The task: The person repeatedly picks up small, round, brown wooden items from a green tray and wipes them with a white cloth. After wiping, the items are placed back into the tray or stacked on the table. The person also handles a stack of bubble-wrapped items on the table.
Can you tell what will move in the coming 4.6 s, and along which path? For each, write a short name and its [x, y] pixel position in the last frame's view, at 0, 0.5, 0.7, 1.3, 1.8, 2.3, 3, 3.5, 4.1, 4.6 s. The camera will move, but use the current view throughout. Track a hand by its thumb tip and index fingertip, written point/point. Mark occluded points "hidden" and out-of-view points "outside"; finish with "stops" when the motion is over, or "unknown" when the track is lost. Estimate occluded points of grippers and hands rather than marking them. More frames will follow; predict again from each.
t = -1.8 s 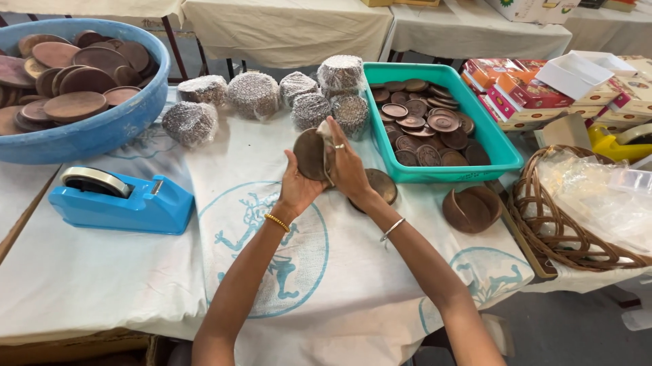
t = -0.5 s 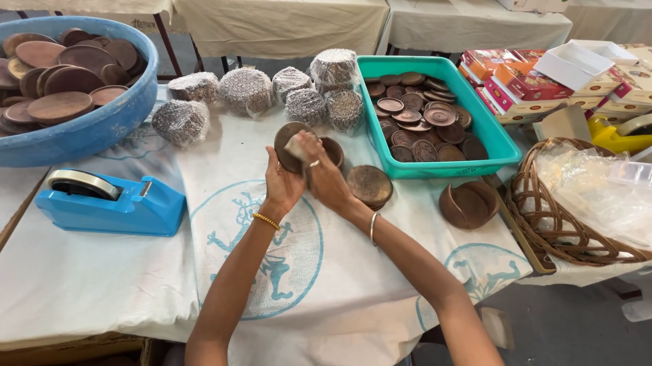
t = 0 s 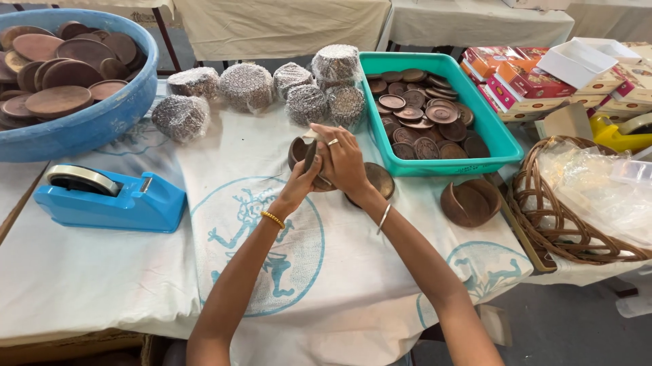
round dark wooden coaster: [311, 157] [314, 159] [316, 149] [309, 153] [306, 142] [288, 134] [308, 157] [302, 167] [304, 162] [309, 156]
small off-white wiping cloth: [317, 138] [320, 148] [330, 149] [319, 147] [329, 148] [305, 169] [315, 139] [303, 141] [313, 139] [303, 160]
left hand: [317, 157]/[330, 161] [322, 163]/[326, 170] [314, 158]/[321, 156] [309, 156]/[309, 146] [295, 143]/[291, 136] [276, 141]/[276, 138] [288, 151]/[311, 136] [287, 147]/[313, 136] [278, 145]/[310, 136] [282, 145]/[312, 136]
right hand: [320, 144]/[315, 124] [322, 142]/[317, 137] [337, 130]/[328, 123] [318, 145]/[319, 129] [333, 135]/[328, 124] [310, 153]/[314, 136] [312, 153]/[315, 130] [312, 149]/[306, 134] [316, 150]/[309, 137] [302, 170]/[298, 153]

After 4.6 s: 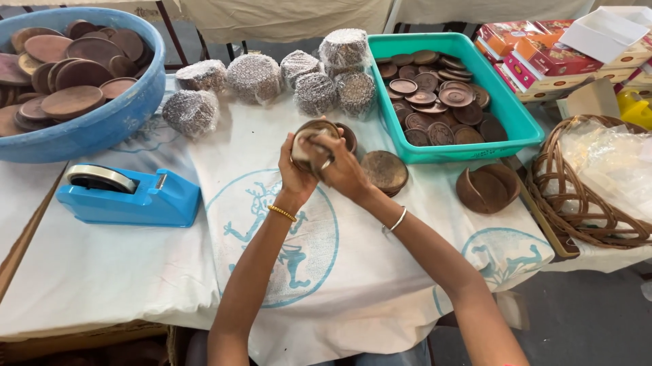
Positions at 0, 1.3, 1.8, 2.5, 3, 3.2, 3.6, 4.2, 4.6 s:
round dark wooden coaster: [316, 144] [318, 154] [286, 138] [307, 147] [317, 145] [308, 148] [303, 144] [282, 140] [311, 152]
small off-white wiping cloth: [310, 148] [321, 135] [295, 156] [320, 123] [297, 154] [319, 132] [289, 161] [297, 154] [320, 138]
left hand: [288, 133]/[319, 123] [291, 139]/[322, 128] [252, 132]/[284, 107] [281, 131]/[311, 114] [287, 133]/[320, 120] [283, 132]/[315, 117] [272, 134]/[303, 117] [253, 131]/[280, 108] [291, 134]/[323, 125]
right hand: [309, 159]/[304, 142] [323, 145]/[317, 125] [307, 173]/[293, 167] [320, 138]/[314, 126] [298, 165]/[291, 155] [318, 143]/[315, 129] [293, 173]/[285, 163] [301, 164]/[296, 153] [319, 142]/[317, 131]

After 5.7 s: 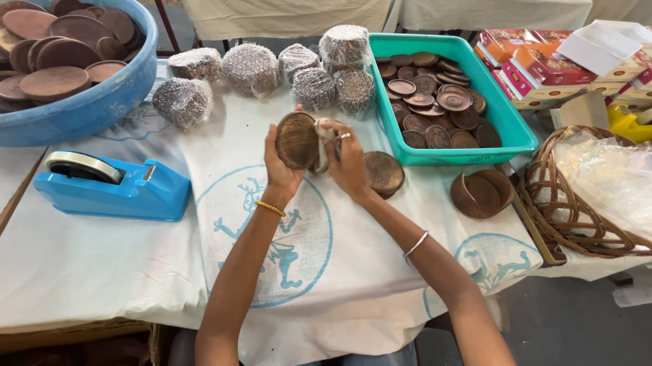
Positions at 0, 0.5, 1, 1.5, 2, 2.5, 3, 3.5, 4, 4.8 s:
round dark wooden coaster: [298, 140] [310, 150] [297, 140] [310, 148] [306, 148] [304, 148] [313, 150] [326, 151] [292, 134] [329, 147]
small off-white wiping cloth: [323, 142] [317, 147] [292, 163] [332, 145] [326, 147] [304, 152] [331, 139] [306, 159] [399, 101] [400, 105]
left hand: [272, 123]/[300, 108] [294, 129]/[324, 121] [273, 125]/[300, 109] [290, 129]/[319, 123] [284, 130]/[313, 115] [281, 131]/[310, 119] [283, 130]/[319, 125] [296, 133]/[329, 128] [271, 131]/[283, 126] [330, 140]/[324, 122]
right hand: [325, 140]/[326, 126] [312, 147]/[309, 134] [295, 171]/[290, 157] [331, 138]/[329, 126] [323, 141]/[320, 129] [308, 155]/[304, 145] [332, 137]/[330, 120] [303, 164]/[299, 152] [396, 105]/[396, 92] [400, 110]/[403, 95]

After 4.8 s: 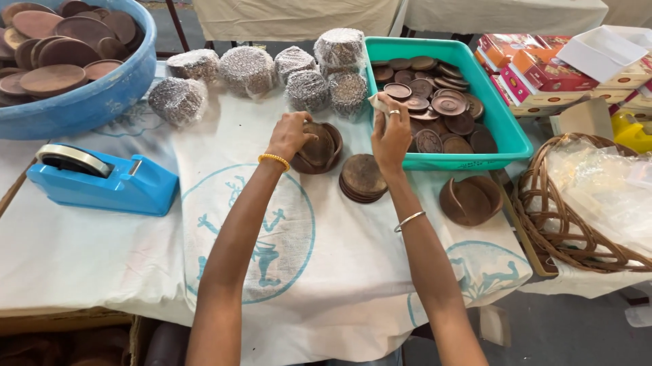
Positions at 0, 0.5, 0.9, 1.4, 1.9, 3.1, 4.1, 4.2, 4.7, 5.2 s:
round brown wooden coaster: [365, 174] [365, 174] [364, 172] [363, 173] [367, 172] [314, 104] [309, 94] [305, 97] [303, 84] [305, 95]
small off-white wiping cloth: [379, 104] [385, 105] [375, 99] [387, 111] [392, 116] [299, 87] [291, 83] [312, 85] [284, 83] [306, 68]
left hand: [316, 138]/[312, 120] [361, 159]/[356, 136] [368, 201]/[362, 151] [358, 207]/[358, 146] [364, 186]/[369, 155] [294, 97]/[302, 89] [281, 91]/[291, 89] [290, 91]/[301, 90] [279, 85]/[290, 81] [295, 84]/[308, 95]
right hand: [379, 109]/[381, 94] [383, 108]/[386, 94] [374, 107]/[377, 91] [393, 97]/[399, 84] [399, 99]/[406, 88] [300, 101]/[295, 79] [292, 105]/[288, 77] [307, 94]/[309, 66] [290, 102]/[287, 70] [304, 84]/[308, 52]

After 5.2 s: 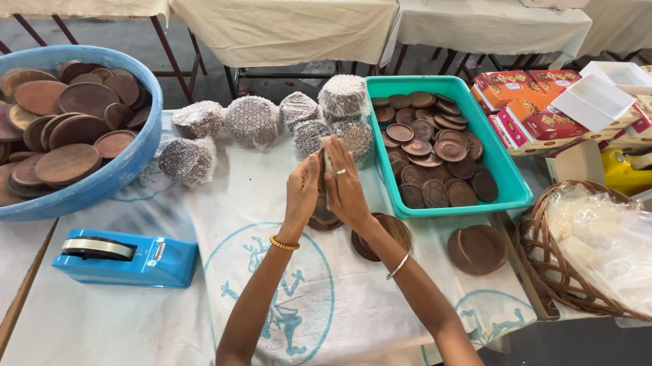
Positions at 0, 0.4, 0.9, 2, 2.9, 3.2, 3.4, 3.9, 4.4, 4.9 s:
round brown wooden coaster: [324, 169] [330, 175] [316, 171] [304, 175] [301, 168] [303, 167] [310, 169] [306, 164] [304, 164] [317, 171]
small off-white wiping cloth: [329, 157] [338, 163] [339, 188] [315, 183] [338, 172] [358, 158] [352, 158] [349, 158] [341, 178] [346, 190]
left hand: [314, 160]/[325, 162] [335, 168]/[333, 162] [314, 158]/[305, 143] [285, 154]/[316, 150] [302, 153]/[313, 152] [302, 152]/[312, 152] [310, 154]/[321, 156] [299, 152]/[315, 146] [299, 152]/[316, 146] [319, 162]/[330, 153]
right hand: [328, 171]/[330, 141] [335, 168]/[335, 140] [348, 168]/[324, 159] [319, 187]/[323, 158] [339, 174]/[345, 168] [364, 155]/[372, 148] [358, 156]/[370, 132] [330, 185]/[353, 153] [349, 168]/[344, 168] [350, 164]/[346, 161]

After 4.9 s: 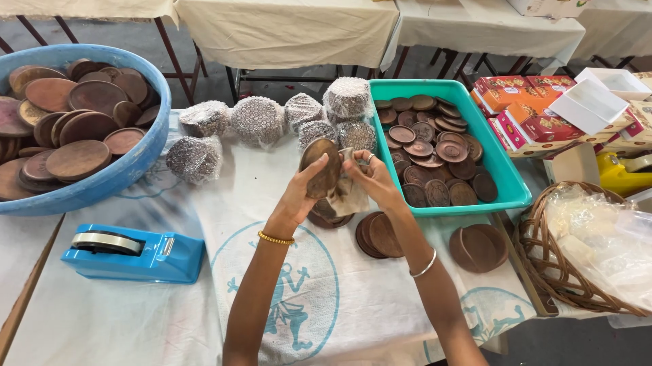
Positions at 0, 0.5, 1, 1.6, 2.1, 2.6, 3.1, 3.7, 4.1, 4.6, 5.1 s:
round brown wooden coaster: [320, 168] [309, 164] [312, 165] [302, 172] [305, 172] [313, 172] [313, 171] [319, 171] [323, 172] [327, 172] hidden
small off-white wiping cloth: [347, 187] [345, 169] [348, 166] [310, 162] [318, 166] [331, 155] [320, 158] [322, 159] [315, 161] [331, 151] [308, 171]
left hand: [322, 158]/[332, 150] [311, 155]/[320, 146] [310, 152]/[323, 151] [281, 154]/[310, 147] [291, 156]/[321, 156] [299, 155]/[324, 153] [304, 156]/[325, 155] [301, 155]/[327, 155] [299, 154]/[321, 152] [317, 160]/[329, 161] [284, 153]/[313, 155]
right hand: [351, 161]/[347, 159] [368, 151]/[365, 146] [369, 149]/[362, 144] [313, 192]/[302, 168] [313, 190]/[303, 165] [322, 183]/[318, 154] [321, 182]/[323, 155] [322, 182]/[322, 155] [318, 183]/[321, 152] [335, 171]/[331, 150] [315, 191]/[309, 163]

